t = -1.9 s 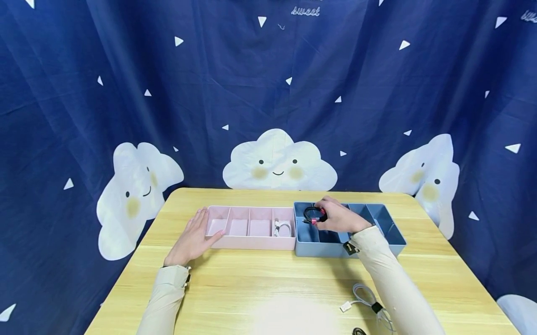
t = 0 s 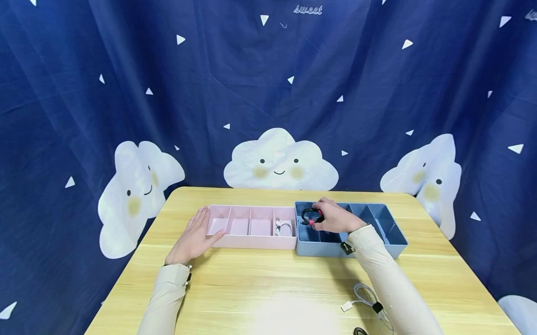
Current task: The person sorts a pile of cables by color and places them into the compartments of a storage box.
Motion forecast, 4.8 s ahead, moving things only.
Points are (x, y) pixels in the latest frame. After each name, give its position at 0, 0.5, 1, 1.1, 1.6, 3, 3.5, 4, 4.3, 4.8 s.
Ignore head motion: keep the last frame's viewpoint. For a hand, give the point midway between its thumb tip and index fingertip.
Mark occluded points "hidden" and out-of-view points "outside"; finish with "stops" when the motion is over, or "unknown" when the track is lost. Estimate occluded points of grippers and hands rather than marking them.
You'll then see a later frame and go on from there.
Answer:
black coiled cable with red tie: (312, 216) (312, 216) (311, 217) (311, 217) (311, 220) (305, 234) stops
right hand: (312, 217) (311, 218) (310, 218) (310, 218) (309, 218) (314, 217) (319, 217) (331, 217) (336, 219) (347, 223)

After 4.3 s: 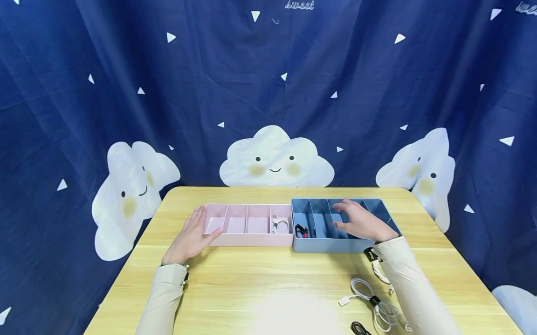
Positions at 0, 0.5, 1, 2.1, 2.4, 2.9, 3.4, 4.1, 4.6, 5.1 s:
right hand: (332, 215) (342, 219) (354, 222) (381, 239) (386, 245) (391, 251) (394, 260) (390, 268) (386, 271) (385, 271)

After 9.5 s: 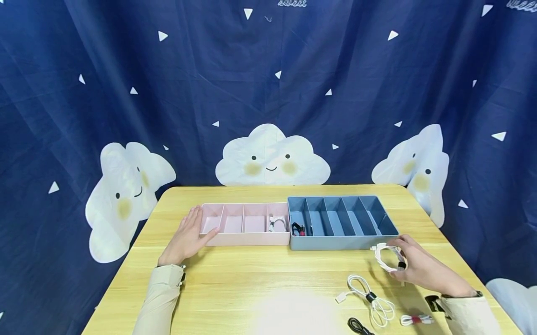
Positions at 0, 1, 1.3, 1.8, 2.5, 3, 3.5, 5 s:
white tightly coiled cable with black strap: (390, 258) (383, 252) (379, 248) (373, 244) (363, 238) (357, 234) (349, 230) (323, 218)
right hand: (388, 263) (381, 255) (378, 252) (372, 249) (361, 241) (354, 237) (347, 233) (321, 220)

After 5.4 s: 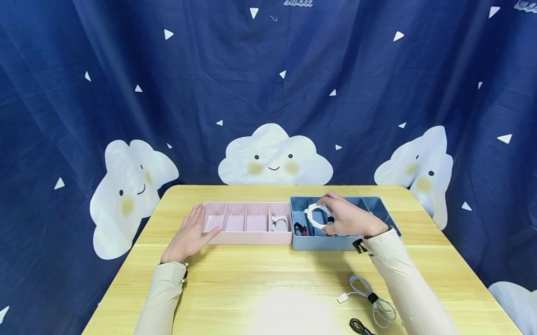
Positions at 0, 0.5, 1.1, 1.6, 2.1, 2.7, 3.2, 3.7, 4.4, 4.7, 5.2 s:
white tightly coiled cable with black strap: (319, 216) (311, 214) (303, 213) (296, 212) (291, 212) (285, 212) (281, 213) (277, 213) (271, 214) (269, 215) (266, 216)
right hand: (318, 219) (310, 216) (301, 214) (294, 214) (289, 215) (284, 214) (281, 214) (275, 215) (269, 217) (267, 217) (265, 218)

